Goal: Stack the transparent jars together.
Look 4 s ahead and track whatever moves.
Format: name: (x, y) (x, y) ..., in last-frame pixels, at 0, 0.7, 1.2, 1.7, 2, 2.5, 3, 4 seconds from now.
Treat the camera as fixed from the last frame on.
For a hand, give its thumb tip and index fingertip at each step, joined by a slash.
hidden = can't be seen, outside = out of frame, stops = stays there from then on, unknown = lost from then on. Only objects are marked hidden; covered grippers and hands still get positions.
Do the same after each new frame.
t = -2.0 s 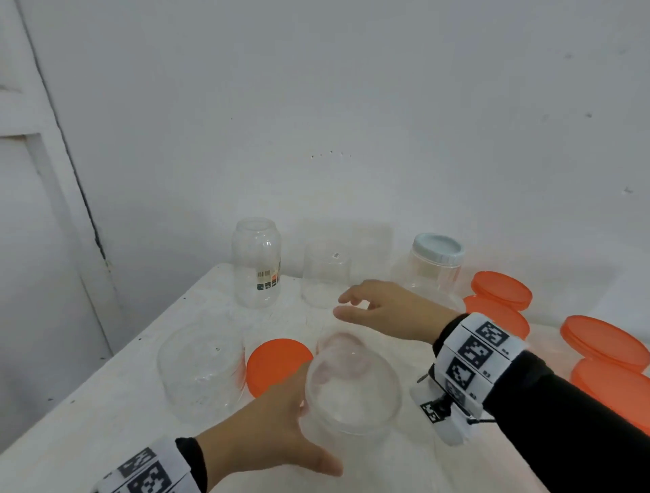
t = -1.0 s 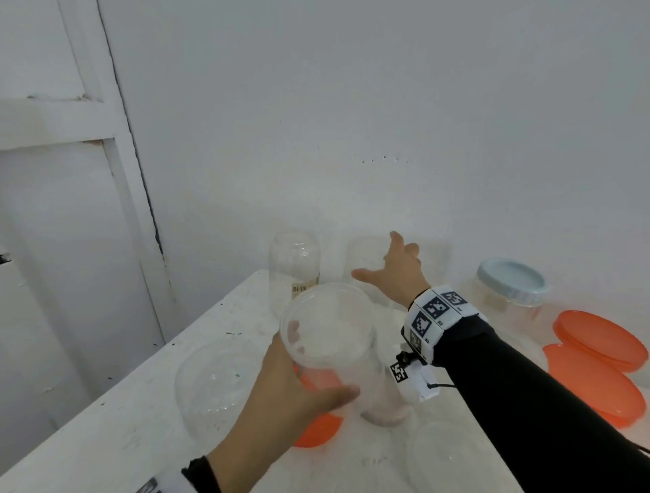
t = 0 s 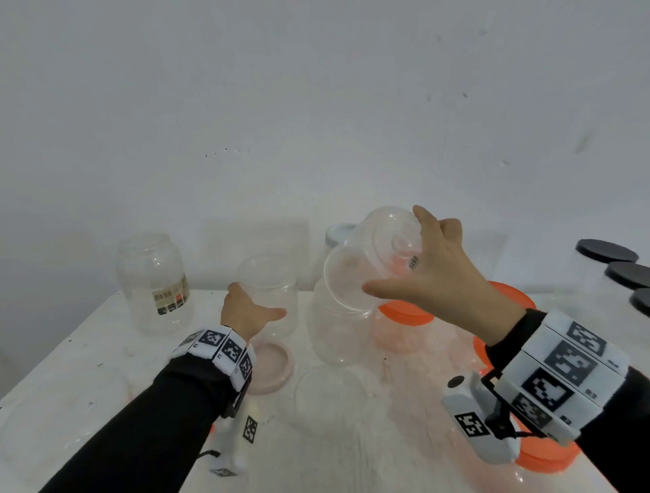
tall clear plastic jar: (372, 259) (406, 345) (413, 379) (374, 405) (315, 437) (279, 430) (282, 455) (279, 465)
clear plastic lid: (330, 398) (330, 398) (317, 418) (256, 356) (230, 337) (245, 354) (281, 389) (297, 388)
left hand: (283, 310)/(242, 289) (363, 449)/(341, 375) (330, 454)/(319, 385) (244, 378)/(238, 351) (225, 353)/(229, 355) (229, 379)/(217, 338) (274, 440)/(245, 334) (298, 451)/(268, 335)
right hand: (365, 286)/(407, 206) (415, 386)/(422, 277) (430, 418)/(438, 311) (401, 447)/(403, 374) (345, 446)/(364, 415) (281, 470)/(318, 386) (288, 485)/(317, 373) (280, 482)/(315, 380)

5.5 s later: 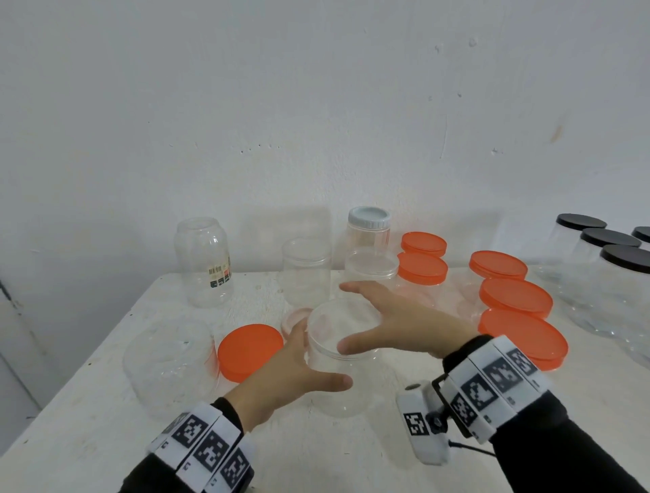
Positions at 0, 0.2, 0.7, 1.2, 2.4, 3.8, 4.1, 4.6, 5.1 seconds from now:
tall clear plastic jar: (343, 370) (340, 371) (341, 371) (341, 371) (340, 372) (336, 372) (337, 373) (335, 374) (360, 361)
clear plastic lid: (344, 326) (340, 328) (340, 329) (341, 329) (340, 331) (336, 332) (337, 332) (337, 334) (364, 323)
left hand: (355, 385)/(325, 309) (359, 380)/(332, 310) (357, 380)/(330, 313) (357, 382)/(330, 314) (359, 381)/(326, 310) (355, 381)/(327, 316) (358, 382)/(330, 314) (357, 384)/(326, 312) (289, 346)/(277, 296)
right hand: (334, 347)/(336, 280) (331, 359)/(320, 292) (316, 360)/(324, 296) (324, 358)/(330, 297) (328, 363)/(303, 305) (324, 358)/(304, 302) (311, 360)/(304, 306) (314, 357)/(308, 305) (332, 340)/(332, 297)

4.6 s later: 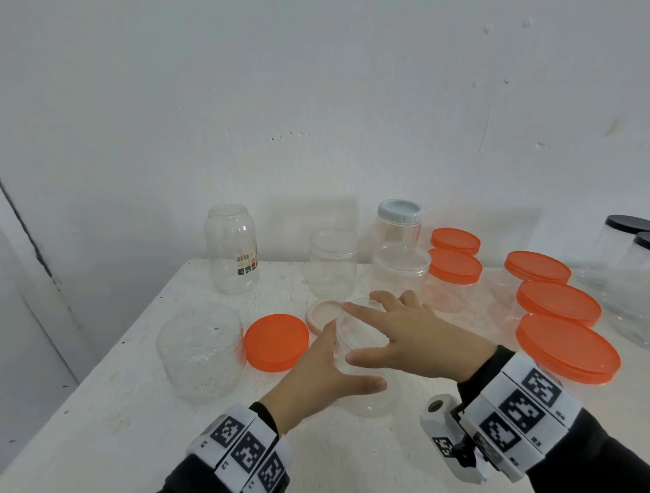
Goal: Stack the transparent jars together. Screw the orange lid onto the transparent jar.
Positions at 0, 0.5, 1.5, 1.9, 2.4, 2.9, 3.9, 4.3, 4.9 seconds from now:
tall clear plastic jar: (368, 372) (395, 360) (473, 320) stops
clear plastic lid: (370, 330) (398, 321) (476, 298) stops
wide clear plastic jar: (201, 352) (201, 352) (209, 353) (203, 355) (196, 367) (240, 314) (331, 352) (321, 364) (316, 377)
orange lid: (276, 342) (276, 342) (276, 342) (274, 340) (272, 341) (332, 316) (393, 320) (357, 328) (319, 342)
left hand: (388, 383)/(356, 307) (319, 339)/(306, 288) (244, 366)/(231, 295) (243, 364)/(231, 295) (222, 393)/(229, 305) (264, 328)/(221, 282) (328, 364)/(285, 320) (322, 389)/(294, 322) (324, 388)/(297, 321)
right hand: (345, 352)/(338, 298) (363, 336)/(363, 292) (392, 299)/(397, 266) (274, 363)/(283, 312) (265, 375)/(266, 307) (321, 350)/(327, 279) (371, 353)/(374, 271) (338, 362)/(329, 277) (307, 371)/(289, 303)

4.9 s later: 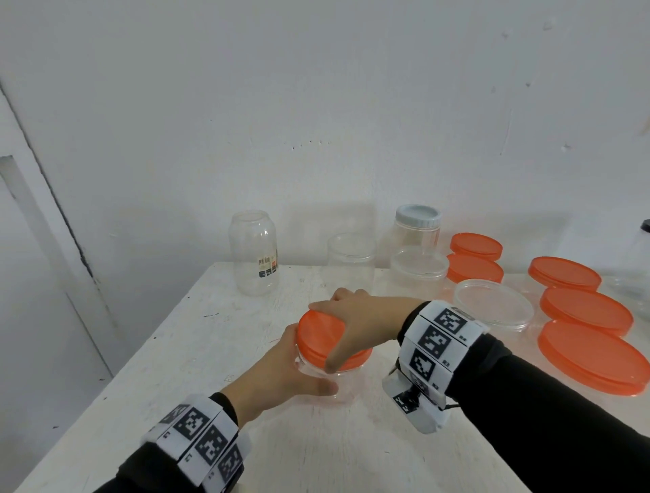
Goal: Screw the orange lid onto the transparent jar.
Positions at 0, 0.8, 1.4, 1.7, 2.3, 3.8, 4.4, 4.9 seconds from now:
wide clear plastic jar: (330, 372) (333, 378) (334, 381) (335, 382) (335, 380) (338, 382) stops
orange lid: (333, 340) (334, 347) (336, 350) (336, 350) (337, 348) (339, 349) stops
left hand: (340, 386)/(315, 322) (337, 395)/(319, 325) (339, 397)/(319, 326) (338, 398)/(320, 326) (340, 398)/(320, 325) stops
right hand: (323, 369)/(307, 304) (308, 377)/(311, 315) (318, 383)/(298, 318) (314, 382)/(299, 319) (303, 377)/(317, 318) (333, 387)/(305, 316) (332, 387)/(308, 316) (321, 385)/(312, 317)

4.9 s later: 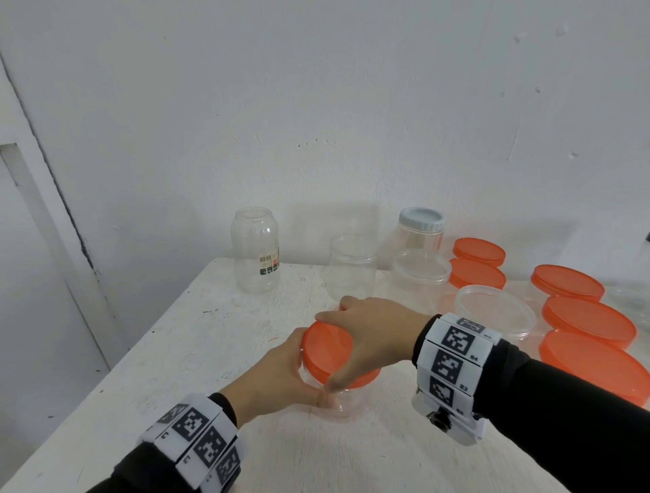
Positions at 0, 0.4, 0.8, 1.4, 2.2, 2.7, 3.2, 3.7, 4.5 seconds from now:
right hand: (319, 386)/(312, 317) (301, 371)/(330, 323) (322, 386)/(299, 324) (301, 363)/(320, 316) (336, 382)/(306, 319) (328, 377)/(301, 323) (323, 378)/(295, 323) (325, 383)/(299, 323) (310, 372)/(309, 319)

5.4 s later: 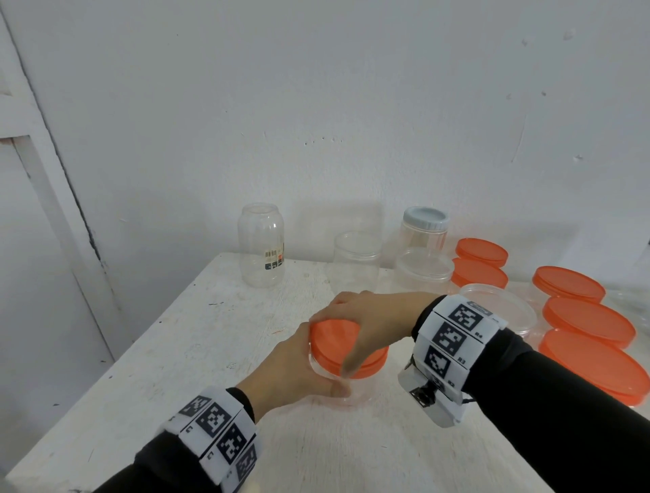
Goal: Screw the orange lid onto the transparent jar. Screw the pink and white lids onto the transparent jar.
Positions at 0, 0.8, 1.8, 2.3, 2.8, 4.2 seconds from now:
wide clear plastic jar: (345, 380) (344, 379) (345, 382) (350, 383) (430, 408) (425, 384)
orange lid: (347, 346) (348, 345) (348, 348) (352, 350) (436, 372) (423, 346)
pale pink lid: hidden hidden (347, 309) (347, 309) (357, 316) (342, 325)
left hand: (352, 392)/(326, 320) (352, 392)/(327, 323) (353, 394)/(333, 330) (356, 403)/(341, 331) (362, 339)/(353, 297) (363, 343)/(328, 297)
right hand: (334, 372)/(308, 318) (320, 370)/(319, 309) (332, 376)/(312, 314) (336, 380)/(323, 319) (412, 406)/(405, 335) (401, 375)/(400, 318)

